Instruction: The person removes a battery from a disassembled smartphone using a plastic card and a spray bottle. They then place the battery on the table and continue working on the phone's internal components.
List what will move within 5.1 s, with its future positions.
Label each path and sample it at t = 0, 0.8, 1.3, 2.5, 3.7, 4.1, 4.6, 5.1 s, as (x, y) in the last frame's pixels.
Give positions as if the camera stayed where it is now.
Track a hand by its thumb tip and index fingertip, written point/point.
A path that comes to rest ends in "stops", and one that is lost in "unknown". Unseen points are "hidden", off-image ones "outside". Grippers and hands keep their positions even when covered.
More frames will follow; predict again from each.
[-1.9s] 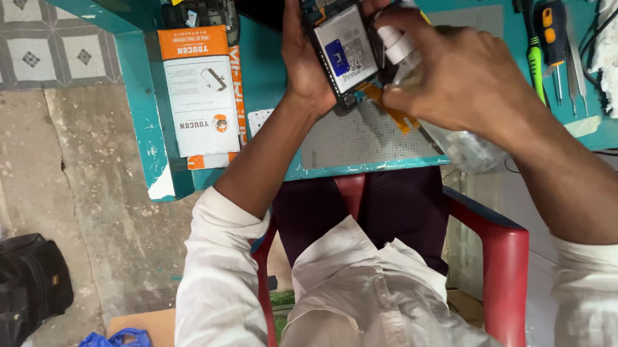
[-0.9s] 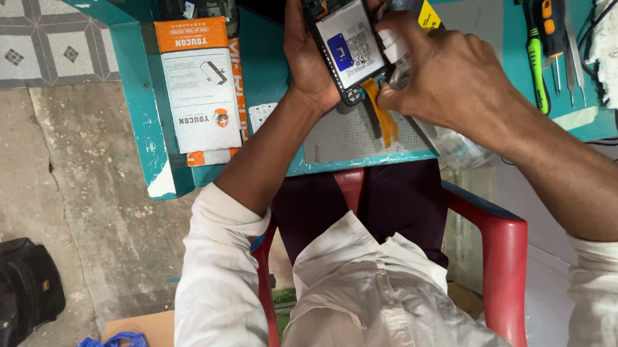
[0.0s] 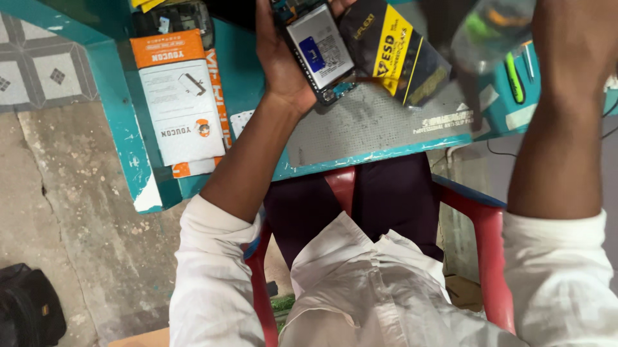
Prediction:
disassembled smartphone with white battery: (318, 42) (322, 45) (331, 54) (332, 59) stops
black and yellow plastic card: (394, 52) (400, 56) (396, 85) (394, 95) (384, 87) (385, 83) (388, 88) (391, 105)
left hand: (253, 1)/(330, 6) (263, 1)/outside (269, 6)/(354, 6) (288, 17)/(341, 24) (292, 21)/(340, 26) (298, 21)/(342, 36) (287, 20)/(343, 28) (285, 24)/(347, 33)

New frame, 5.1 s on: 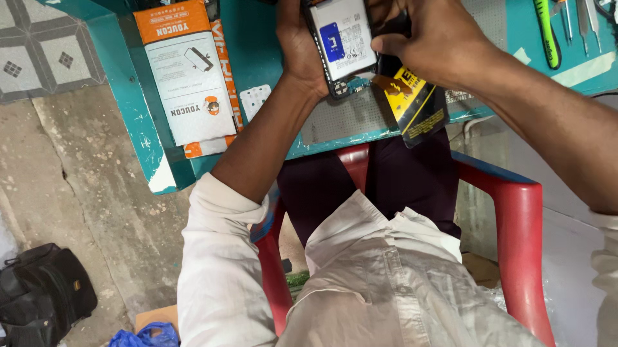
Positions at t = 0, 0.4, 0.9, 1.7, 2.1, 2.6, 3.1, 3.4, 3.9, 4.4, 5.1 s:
disassembled smartphone with white battery: (342, 33) (340, 28) (343, 29) (349, 7) (344, 10) (345, 10) (344, 13) (344, 15) (352, 22) (357, 28) (368, 40)
black and yellow plastic card: (410, 81) (410, 65) (426, 65) (427, 51) (416, 53) (414, 62) (416, 59) (416, 63) (425, 72) (421, 81) (446, 85)
left hand: outside outside outside outside outside outside outside outside (311, 7)/(346, 2) (327, 26)/(349, 7) (334, 25)/(378, 25)
right hand: (372, 41)/(376, 23) (375, 22)/(380, 13) (393, 33)/(414, 17) (392, 11)/(406, 6) (383, 14)/(397, 1) (379, 22)/outside (382, 24)/(398, 18) (381, 27)/(401, 21) (393, 43)/(422, 39) (392, 46)/(399, 30) (406, 57)/(418, 51)

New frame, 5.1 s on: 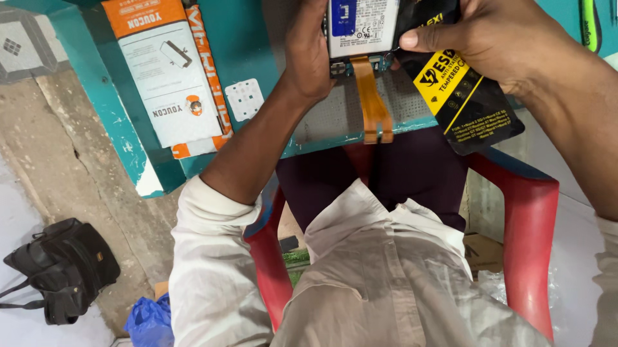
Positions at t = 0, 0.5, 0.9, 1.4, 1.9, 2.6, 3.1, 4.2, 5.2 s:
disassembled smartphone with white battery: (362, 17) (363, 25) (364, 28) (364, 1) outside outside outside outside outside
black and yellow plastic card: (452, 73) (463, 72) (469, 74) (445, 56) (466, 37) (470, 47) (461, 45) (450, 21) (434, 30)
left hand: (321, 1)/outside outside/(390, 15) outside/(392, 20) (385, 32)/outside (385, 42)/outside (387, 37)/outside (383, 49)/outside (381, 35)/outside (377, 36)/outside
right hand: (407, 39)/(421, 31) (409, 42)/(412, 30) (412, 43)/(411, 39) (416, 6)/(441, 12) (425, 2)/outside (433, 6)/outside (428, 12)/(442, 3) (418, 21)/outside (397, 2)/outside

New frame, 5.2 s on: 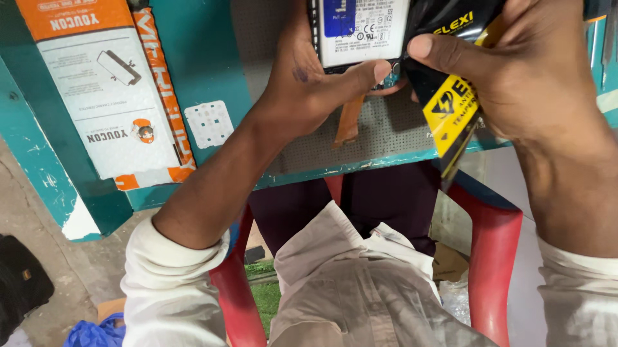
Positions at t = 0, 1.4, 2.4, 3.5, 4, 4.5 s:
disassembled smartphone with white battery: (362, 19) (358, 12) (367, 17) (366, 18) (365, 15) (359, 2)
black and yellow plastic card: (454, 82) (442, 89) (458, 95) (444, 91) (452, 85) (442, 95)
left hand: (379, 71)/(364, 5) (381, 64)/(370, 12) (386, 64)/(364, 8) (385, 56)/(364, 12) (381, 53)/(367, 10) (381, 50)/(365, 1)
right hand: (411, 41)/(423, 12) (426, 43)/(436, 27) (441, 53)/(462, 22) (435, 54)/(445, 20) (422, 43)/(458, 42) (406, 26)/(437, 15)

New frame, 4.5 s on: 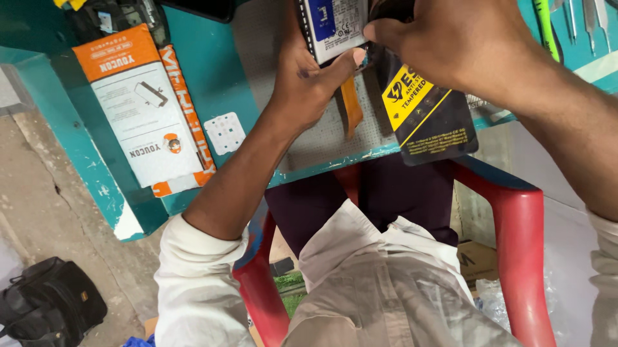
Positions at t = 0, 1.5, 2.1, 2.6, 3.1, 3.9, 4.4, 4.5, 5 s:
disassembled smartphone with white battery: (337, 17) (336, 17) (337, 16) (342, 16) (334, 17) (335, 17) (330, 17) (331, 13) (313, 30)
black and yellow plastic card: (417, 85) (410, 89) (408, 87) (411, 85) (398, 77) (407, 87) (406, 85) (413, 82) (424, 75)
left hand: (361, 54)/(342, 16) (352, 55)/(344, 10) (359, 54)/(345, 10) (361, 55)/(351, 15) (358, 50)/(349, 18) (359, 58)/(359, 36) (356, 53)/(359, 31) (355, 52)/(356, 26) (283, 10)/outside
right hand: (375, 30)/(402, 18) (373, 34)/(377, 33) (379, 42)/(383, 28) (375, 35)/(390, 22) (370, 31)/(384, 23) (375, 29)/(381, 26) (373, 21)/(386, 22) (374, 24)/(386, 24) (371, 36)/(379, 12)

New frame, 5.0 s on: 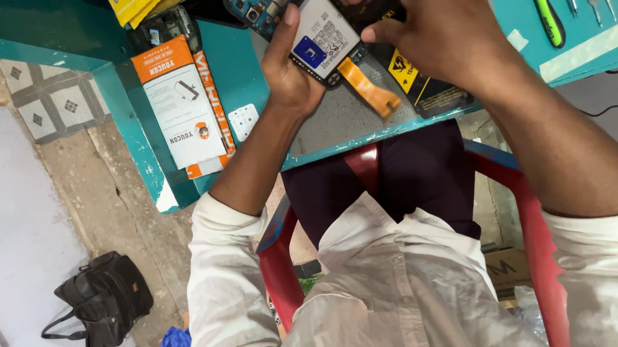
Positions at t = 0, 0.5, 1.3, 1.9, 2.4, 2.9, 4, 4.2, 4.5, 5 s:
disassembled smartphone with white battery: (317, 33) (312, 35) (318, 36) (321, 38) (318, 37) (304, 32) (304, 40) (297, 41) (298, 50) (303, 54)
black and yellow plastic card: (415, 64) (409, 67) (407, 67) (403, 71) (400, 72) hidden (377, 89) (372, 87) (381, 92) (386, 94)
left hand: (290, 17)/(331, 3) (285, 18)/(321, 9) (295, 21)/(317, 13) (300, 26)/(323, 16) (291, 25)/(312, 16) (251, 18)/(305, 5) (237, 10)/(319, 7) (220, 20)/(316, 7) (223, 31)/(320, 15) (234, 31)/(323, 21)
right hand: (365, 33)/(372, 13) (357, 25)/(364, 14) (368, 26)/(376, 25) (366, 31)/(371, 21) (361, 28)/(378, 33) unknown

